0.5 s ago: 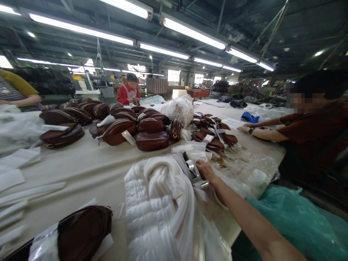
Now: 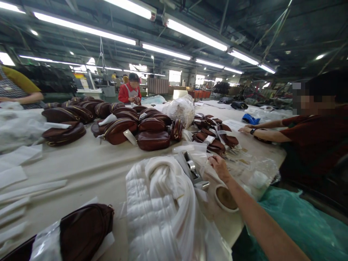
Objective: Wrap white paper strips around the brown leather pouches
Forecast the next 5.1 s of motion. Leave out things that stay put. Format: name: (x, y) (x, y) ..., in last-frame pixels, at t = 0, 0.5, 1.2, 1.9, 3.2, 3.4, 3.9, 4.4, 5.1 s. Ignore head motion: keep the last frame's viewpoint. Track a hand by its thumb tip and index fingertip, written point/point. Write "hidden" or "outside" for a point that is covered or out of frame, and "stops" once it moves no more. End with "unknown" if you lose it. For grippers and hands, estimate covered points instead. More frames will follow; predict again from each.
brown leather pouch: (65, 238) (65, 238) (65, 238) outside outside outside outside outside outside
white paper wrapping strip: (47, 244) (47, 244) (47, 244) outside outside outside outside hidden hidden
brown hang tag with string: hidden (183, 181) outside outside outside outside outside outside outside
right hand: (207, 155)/(207, 159) (194, 166)/(194, 169) (107, 259)/(105, 251) outside outside outside outside outside outside

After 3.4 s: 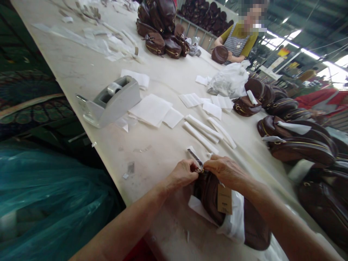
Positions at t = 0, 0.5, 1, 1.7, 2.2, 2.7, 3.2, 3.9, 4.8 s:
white paper wrapping strip: (235, 215) (234, 216) (228, 226) stops
brown hang tag with string: (225, 199) (225, 199) (221, 193) (221, 193) (221, 193) (222, 193) (221, 194) (203, 177) (201, 171)
left hand: (196, 177)/(198, 173) (193, 175)/(196, 176) (190, 161)/(191, 161) (191, 177)/(196, 170) (190, 172)/(193, 172) (192, 169)/(193, 170) (193, 172)/(193, 171) (196, 157)/(193, 158) (193, 157)/(191, 156)
right hand: (209, 167)/(208, 175) (205, 167)/(204, 174) (199, 167)/(197, 170) (201, 167)/(196, 169) (199, 168)/(194, 170) (199, 169)/(195, 171) (199, 169)/(195, 171) (207, 171)/(200, 168) (200, 177)/(197, 165)

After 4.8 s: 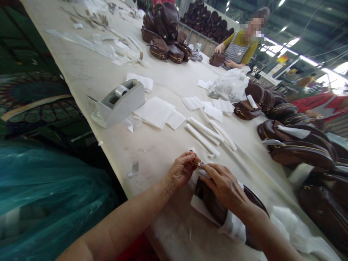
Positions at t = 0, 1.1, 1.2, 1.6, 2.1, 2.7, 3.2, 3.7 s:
brown hang tag with string: (203, 171) (206, 163) (206, 163) (206, 163) (206, 163) (206, 162) (206, 161) (203, 161)
left hand: (196, 157)/(194, 156) (189, 152)/(190, 149) (190, 156)/(191, 146) (190, 167)/(194, 150) (191, 164)/(195, 146) (190, 158)/(189, 139) (194, 156)/(192, 139) (200, 163)/(199, 143)
right hand: (203, 177)/(199, 165) (205, 166)/(207, 173) (206, 166)/(207, 174) (206, 166)/(209, 175) (206, 166)/(207, 173) (207, 166)/(209, 173) (206, 165)/(208, 173) (200, 164)/(199, 167)

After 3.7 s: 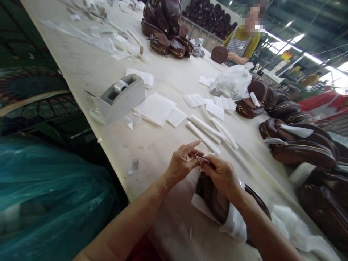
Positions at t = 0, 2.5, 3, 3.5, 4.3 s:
left hand: (201, 161)/(200, 141) (254, 196)/(249, 189) unknown

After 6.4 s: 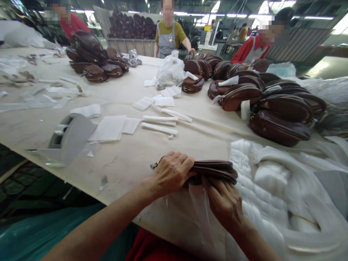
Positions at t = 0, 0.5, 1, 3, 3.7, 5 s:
brown leather pouch: (198, 173) (192, 173) (178, 158) (133, 164) (184, 165) (190, 168)
narrow folded white strip: (159, 128) (159, 128) (159, 128) (190, 156) (180, 156) (174, 157)
left hand: (198, 171)/(192, 165) (200, 173)/(199, 159) (184, 158)/(184, 156) (177, 172)/(181, 166) (188, 164)/(188, 156) (184, 161)/(187, 158)
right hand: (212, 186)/(200, 177) (214, 180)/(213, 166) (197, 159)/(193, 153) (201, 161)/(192, 153) (200, 166)/(196, 151) outside

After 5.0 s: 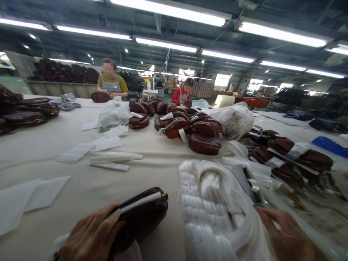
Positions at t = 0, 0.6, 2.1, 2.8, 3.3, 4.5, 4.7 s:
brown leather pouch: (122, 226) (117, 224) (116, 223) (112, 234) (115, 226) (105, 243) (116, 234)
narrow folded white strip: (122, 210) (118, 214) (117, 212) (113, 220) (119, 211) (87, 193) (105, 181)
white paper wrapping strip: hidden (188, 181) (183, 178) (126, 187) (124, 198) (120, 185) (127, 173)
left hand: (118, 219)/(121, 212) (118, 221)/(119, 213) (113, 221)/(118, 212) (110, 228)/(112, 210) (111, 222)/(118, 211) (83, 211)/(95, 201) (94, 199)/(98, 194)
right hand: (246, 207)/(249, 212) (181, 185)/(181, 189) (181, 184)/(185, 190) (133, 191)/(115, 195) (127, 199)/(134, 199) unknown

